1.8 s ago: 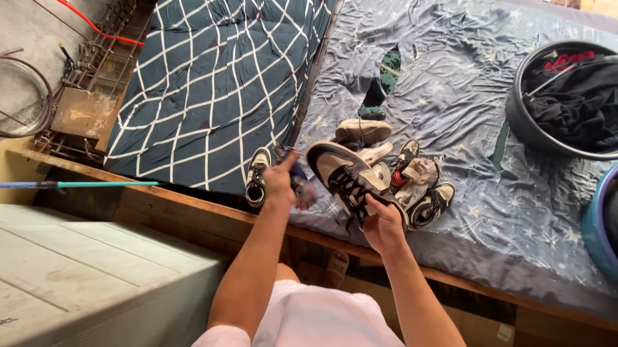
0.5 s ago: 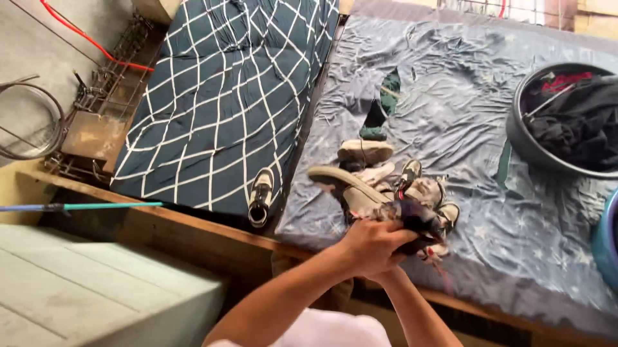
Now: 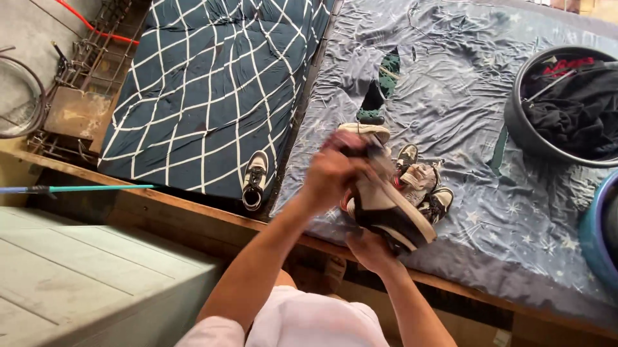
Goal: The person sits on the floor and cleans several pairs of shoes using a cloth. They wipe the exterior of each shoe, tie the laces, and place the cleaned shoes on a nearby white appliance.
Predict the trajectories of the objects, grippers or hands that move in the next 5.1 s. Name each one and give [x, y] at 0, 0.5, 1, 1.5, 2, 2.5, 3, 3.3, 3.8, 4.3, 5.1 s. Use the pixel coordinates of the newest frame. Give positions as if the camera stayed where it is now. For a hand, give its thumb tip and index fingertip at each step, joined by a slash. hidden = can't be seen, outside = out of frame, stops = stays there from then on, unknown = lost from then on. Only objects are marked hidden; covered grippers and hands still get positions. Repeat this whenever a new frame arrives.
black and white sneaker: [388, 210] [359, 158] [352, 174] [346, 179] [346, 179] [346, 173] [350, 169] [347, 171] [349, 175] stops
multicolored cleaning cloth: [357, 154] [357, 175] [337, 213] [325, 176] stops
left hand: [372, 187]/[374, 178] [359, 198]/[361, 183] [334, 215]/[332, 211] [340, 195]/[337, 185] [327, 187]/[329, 190] [348, 178]/[350, 172] [354, 157]/[355, 152] [347, 176]/[355, 169] [348, 179]/[348, 178] [320, 187]/[320, 183] [344, 184]/[345, 186]
right hand: [350, 234]/[357, 221] [396, 194]/[375, 180] [368, 181]/[358, 175] [361, 200]/[358, 208] [367, 183]/[366, 183] [347, 189]/[345, 184] [348, 185]/[346, 182] [353, 189]/[352, 187] [352, 186]/[359, 185] [381, 182]/[374, 183] [358, 180]/[354, 187]

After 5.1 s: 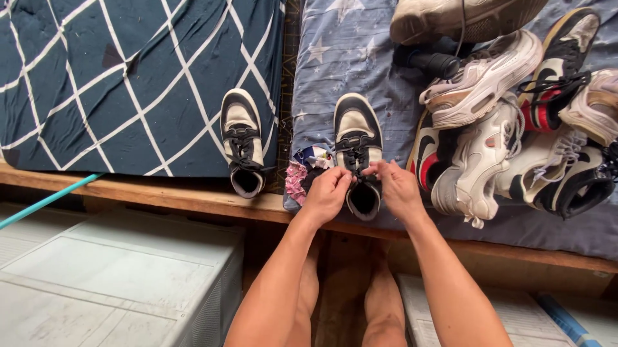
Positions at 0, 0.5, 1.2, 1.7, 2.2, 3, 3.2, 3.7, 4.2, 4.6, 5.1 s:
black and white sneaker: [358, 152] [355, 149] [354, 152] [359, 151] [363, 151] [356, 159] [347, 163] [332, 127] [379, 160] [418, 195] [392, 256]
black and white sneaker: [242, 143] [242, 143] [242, 143] [242, 143] [242, 143] [242, 143] [242, 143] [242, 143] [228, 183] [263, 230] hidden
left hand: [349, 175]/[351, 177] [358, 177]/[358, 173] [353, 171]/[356, 168] [359, 183]/[360, 178] [358, 169]/[362, 174] [300, 185]/[290, 177] [271, 204]/[259, 186] [205, 161]/[232, 142] [225, 161]/[223, 151] [262, 247]/[268, 249] outside
right hand: [381, 162]/[370, 174] [362, 173]/[359, 168] [360, 175]/[357, 174] [367, 175]/[376, 173] [365, 179]/[370, 184] [365, 213]/[382, 199] [354, 225]/[360, 213] [344, 187]/[320, 169] [367, 109]/[356, 99] [480, 188]/[464, 162] [447, 329]/[443, 251]

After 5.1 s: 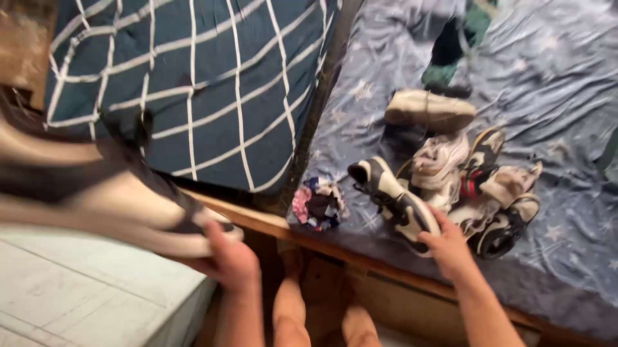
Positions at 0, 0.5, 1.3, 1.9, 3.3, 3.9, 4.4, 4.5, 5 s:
black and white sneaker: [396, 204] [391, 249] [382, 312] [394, 265] [353, 218] outside hidden hidden hidden
black and white sneaker: [101, 188] [336, 234] [270, 203] [282, 223] [232, 288] hidden hidden hidden hidden
left hand: [235, 226]/[221, 217] [318, 295]/[284, 257] [304, 332]/[185, 321] [315, 314]/[238, 306] outside/[201, 319] unknown
right hand: [418, 236]/[419, 205] [410, 291]/[406, 230] [397, 312]/[397, 311] [406, 310]/[434, 245] [386, 321]/[369, 254] outside unknown

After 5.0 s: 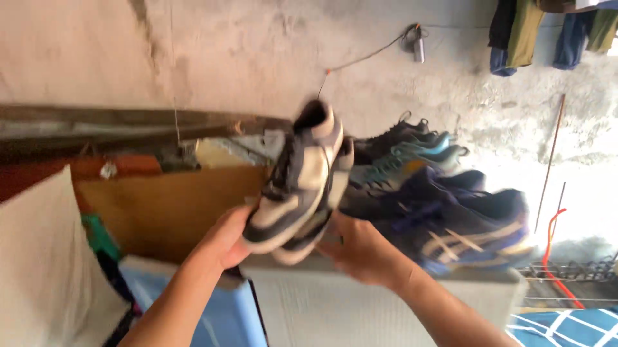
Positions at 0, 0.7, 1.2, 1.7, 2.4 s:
black and white sneaker: [328, 204] [299, 218] [295, 166] [319, 145] [345, 148]
black and white sneaker: [295, 178] [307, 158] [355, 114] [316, 151] [324, 159]
left hand: [261, 199]/[282, 201] [248, 177]/[274, 182] [273, 196]/[270, 171] [298, 160]/[301, 150] [312, 157]/[321, 152]
right hand: [315, 238]/[315, 215] [350, 154]/[346, 116] [377, 123]/[394, 100] [348, 156]/[351, 145] [350, 160]/[356, 144]

